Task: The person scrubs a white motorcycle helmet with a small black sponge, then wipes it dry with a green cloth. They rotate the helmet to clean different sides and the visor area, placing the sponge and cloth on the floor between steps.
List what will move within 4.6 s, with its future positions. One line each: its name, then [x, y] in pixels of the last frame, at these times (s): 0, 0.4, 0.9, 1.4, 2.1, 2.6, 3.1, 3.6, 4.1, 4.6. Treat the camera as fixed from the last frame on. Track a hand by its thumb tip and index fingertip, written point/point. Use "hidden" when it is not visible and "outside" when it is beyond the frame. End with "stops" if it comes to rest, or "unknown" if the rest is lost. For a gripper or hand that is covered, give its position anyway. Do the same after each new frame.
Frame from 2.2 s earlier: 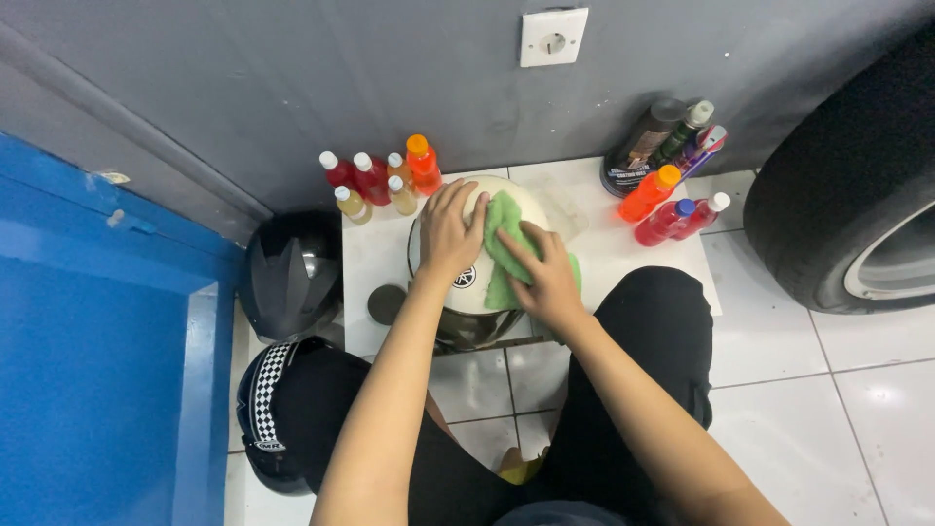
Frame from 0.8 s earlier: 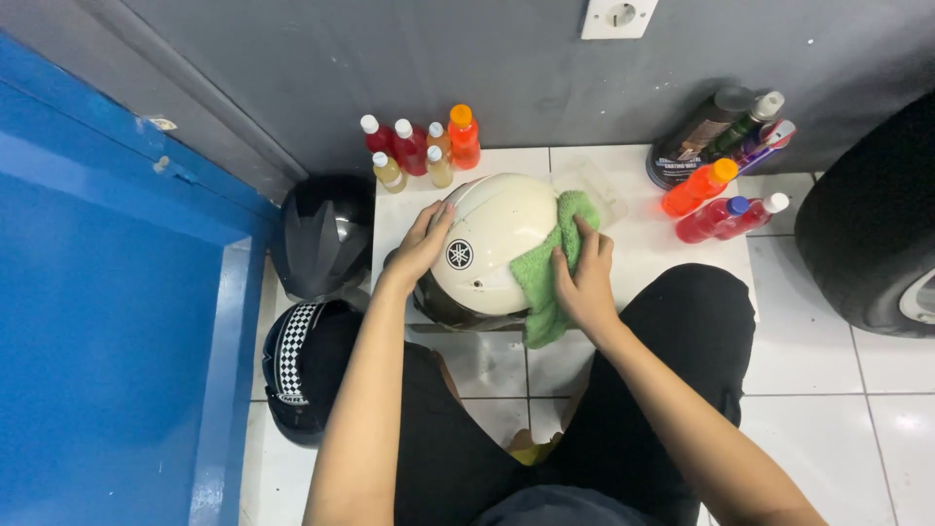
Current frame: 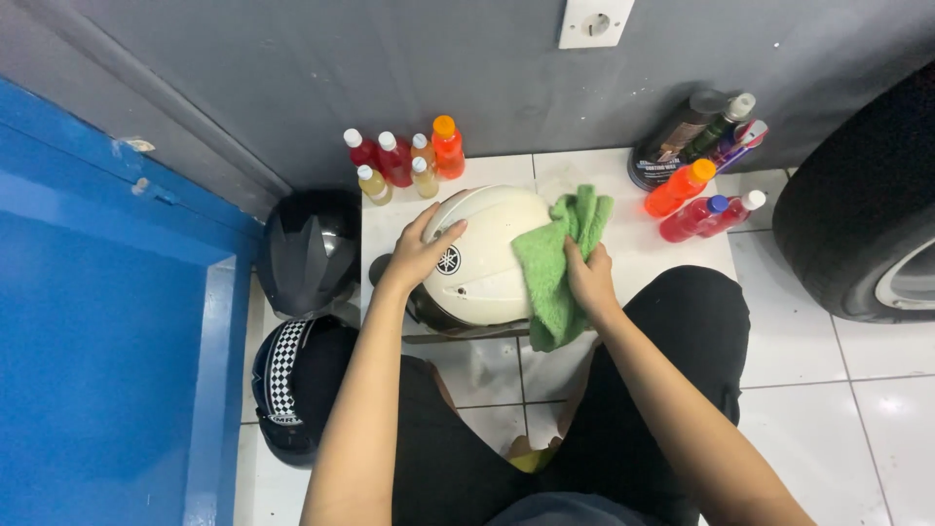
green cloth: [560, 266] [552, 281] [544, 314] [498, 289] [550, 255] [527, 238] [511, 232] [534, 224] [524, 257] [521, 250]
left hand: [471, 224]/[442, 207] [471, 220]/[441, 206] [468, 222]/[438, 206] [420, 213]/[422, 202] [429, 219]/[432, 215] [423, 223]/[425, 211] [409, 219]/[413, 208] [416, 217]/[427, 220] [421, 217]/[429, 221] [428, 222]/[431, 222]
right hand: [566, 234]/[575, 235] [544, 287]/[572, 255] [550, 301]/[573, 287] [482, 315]/[475, 289] [547, 252]/[551, 222] [493, 208]/[505, 186] [439, 240]/[443, 218] [509, 199]/[513, 190] [499, 282]/[513, 245] [495, 266]/[491, 237]

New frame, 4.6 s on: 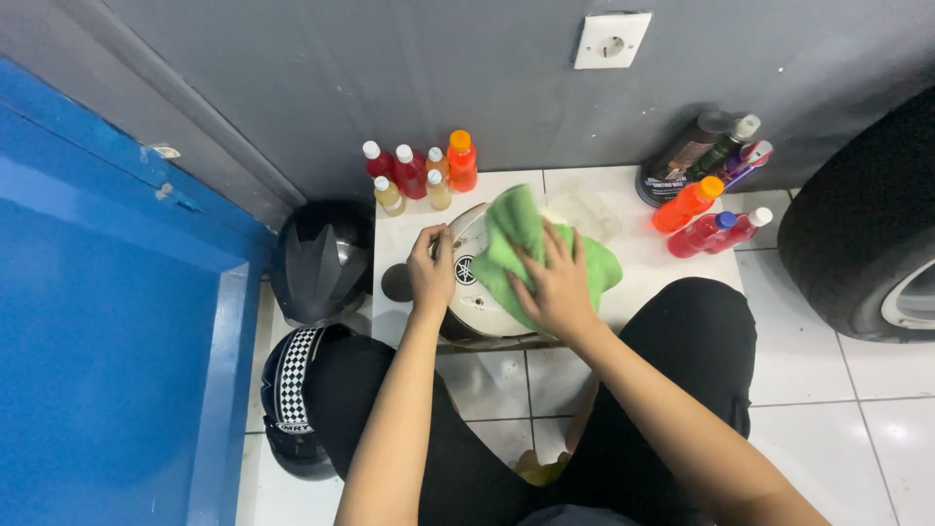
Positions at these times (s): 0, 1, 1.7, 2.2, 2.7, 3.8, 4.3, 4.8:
green cloth: [536, 260] [499, 273] [509, 272] [510, 273] [506, 275] [497, 281] [512, 268] [513, 270]
left hand: [445, 231]/[448, 231] [546, 278]/[513, 230] [553, 277]/[540, 234] [548, 290]/[544, 251] [507, 243]/[493, 208] [530, 292]/[501, 249] [537, 229]/[508, 202] [519, 241]/[517, 209]
right hand: [510, 275]/[507, 246] [555, 205]/[542, 183] [564, 217]/[545, 204] [556, 225]/[544, 203] stops

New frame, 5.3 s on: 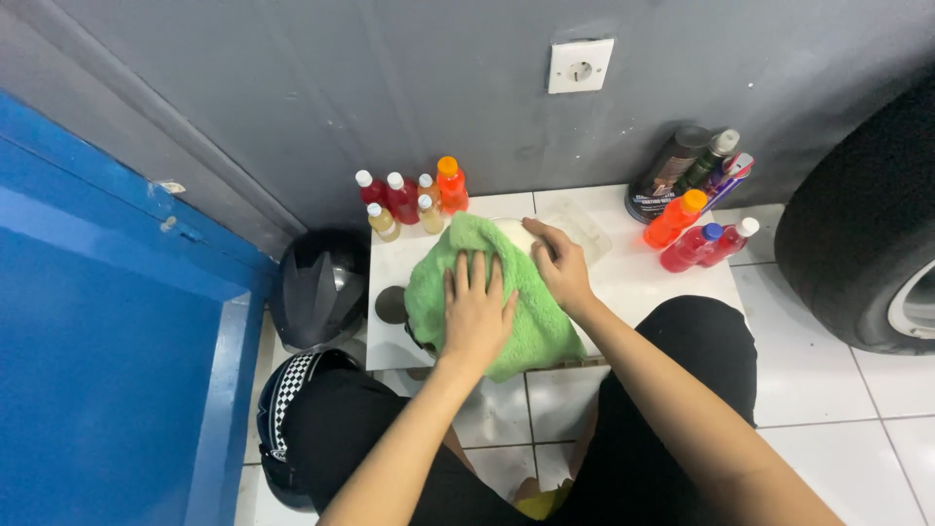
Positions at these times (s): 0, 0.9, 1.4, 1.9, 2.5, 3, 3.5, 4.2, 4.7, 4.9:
green cloth: [489, 297] [504, 291] [568, 289] [539, 235] [522, 234] [558, 254] [528, 315] [549, 335] [557, 338] [535, 367]
left hand: [516, 291]/[496, 261] [541, 301]/[544, 286] [495, 263]/[489, 244] [459, 255]/[455, 239] [472, 258]/[455, 244] [474, 258]/[457, 240] [472, 253]/[457, 237] [487, 261]/[462, 239] [503, 276]/[464, 235] [517, 291]/[475, 234]
right hand: [538, 247]/[524, 226] [532, 256]/[528, 230] [553, 297]/[606, 233] [512, 228]/[500, 203] [481, 243]/[476, 237] [535, 215]/[535, 212] [504, 341]/[489, 326] [552, 327]/[555, 301] [562, 325]/[581, 299] [560, 324]/[580, 302]

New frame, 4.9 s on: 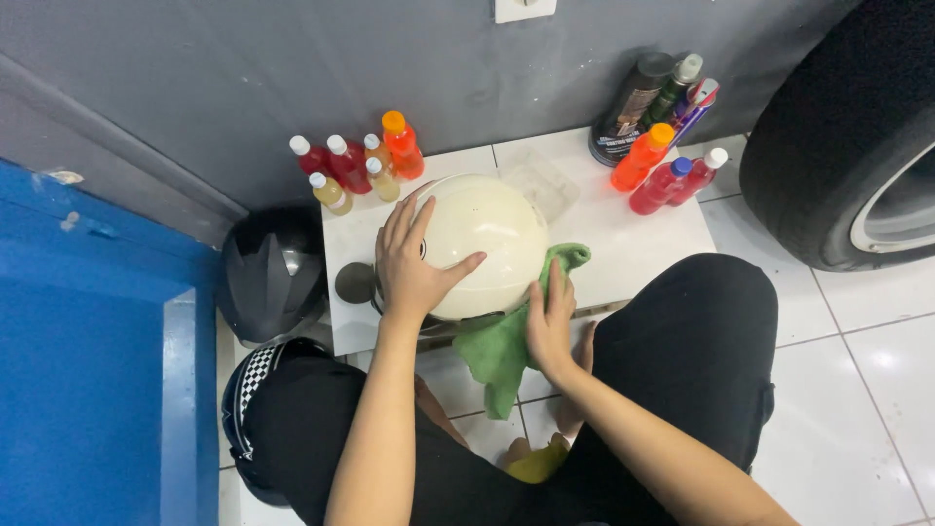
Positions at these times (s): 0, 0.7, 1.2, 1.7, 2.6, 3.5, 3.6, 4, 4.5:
white motorcycle helmet: [465, 251] [460, 241] [460, 240] [461, 237] [457, 244] [453, 245] [452, 244] [444, 247] [457, 249]
green cloth: [513, 333] [489, 339] [514, 320] [520, 303] [477, 263] [510, 252] [508, 241] [482, 249] [481, 238]
left hand: [485, 255]/[431, 197] [482, 241]/[424, 193] [484, 242]/[426, 192] [487, 246]/[425, 191] [401, 218]/[418, 201] [429, 227]/[424, 198] [426, 226]/[425, 196] [431, 290]/[345, 192] [440, 316]/[373, 229]
right hand: [535, 285]/[554, 258] [501, 322]/[514, 286] [531, 297]/[544, 273] [525, 292]/[532, 271] [422, 294]/[416, 268] [518, 185]/[511, 165] [504, 204]/[501, 177] [462, 206]/[448, 176] [396, 208]/[401, 183]

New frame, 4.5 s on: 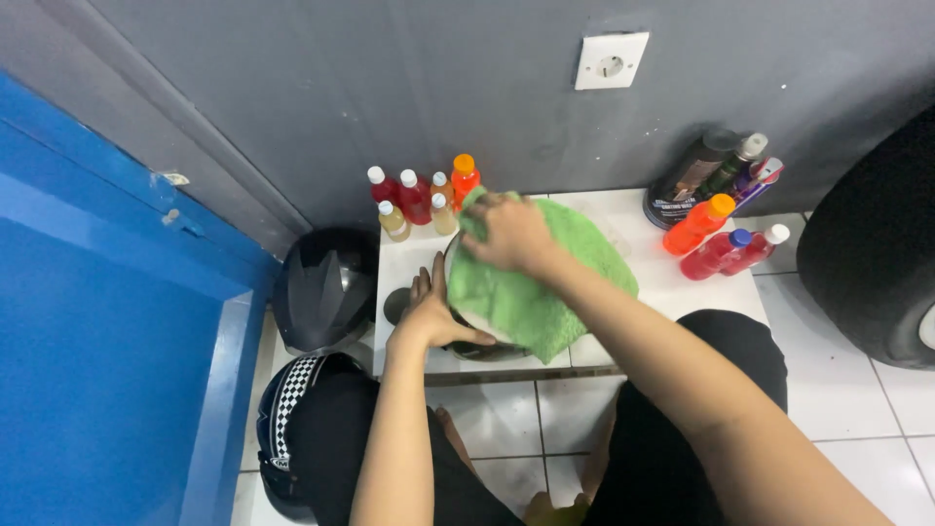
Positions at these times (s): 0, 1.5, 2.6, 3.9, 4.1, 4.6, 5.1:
green cloth: [538, 278] [550, 278] [607, 319] [642, 276] [633, 275] [619, 273] [607, 275]
left hand: [491, 347]/[437, 256] [497, 333]/[469, 238] [497, 249]/[470, 230] [400, 273]/[423, 288] [396, 272]/[424, 290] [425, 261]/[453, 286] [442, 254]/[441, 235]
right hand: [462, 239]/[468, 216] [506, 270]/[502, 239] [614, 291]/[618, 290] [609, 325]/[645, 255] [617, 308]/[631, 256] [605, 292]/[618, 249] [591, 290]/[604, 247]

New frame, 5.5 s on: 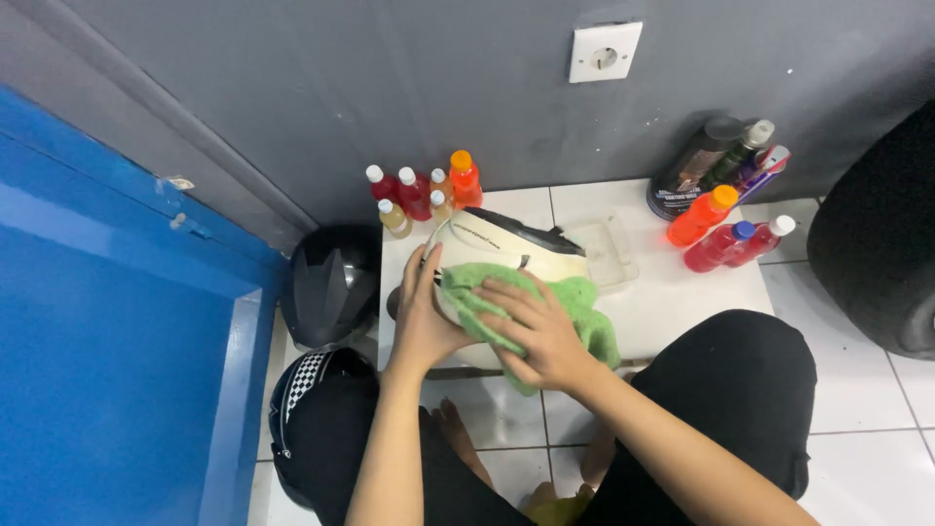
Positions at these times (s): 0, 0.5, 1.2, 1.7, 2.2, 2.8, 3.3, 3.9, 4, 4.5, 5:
white motorcycle helmet: [505, 286] [517, 268] [487, 271] [490, 275] [498, 268] [511, 272] [520, 266] [523, 263] [524, 262] [524, 257] [519, 264]
green cloth: [529, 316] [538, 298] [564, 295] [562, 302] [535, 314] [569, 314] [555, 326] [552, 353] [553, 352] [551, 356] [568, 326]
left hand: [499, 333]/[438, 246] [516, 325]/[503, 219] [476, 341]/[443, 254] [481, 338]/[446, 251] [469, 288]/[455, 241] [542, 269]/[512, 291] [577, 238]/[553, 257] [595, 205]/[563, 224] [592, 205]/[559, 224] [570, 205]/[546, 225] [543, 208]/[527, 228]
right hand: [485, 348]/[471, 321] [505, 321]/[491, 299] [561, 269]/[563, 250] [539, 297]/[545, 273] [506, 345]/[497, 321] [562, 329]/[560, 302] [556, 341]/[557, 316] [511, 363]/[497, 351] [509, 361]/[497, 350] [529, 374]/[520, 355] [559, 323]/[560, 287]

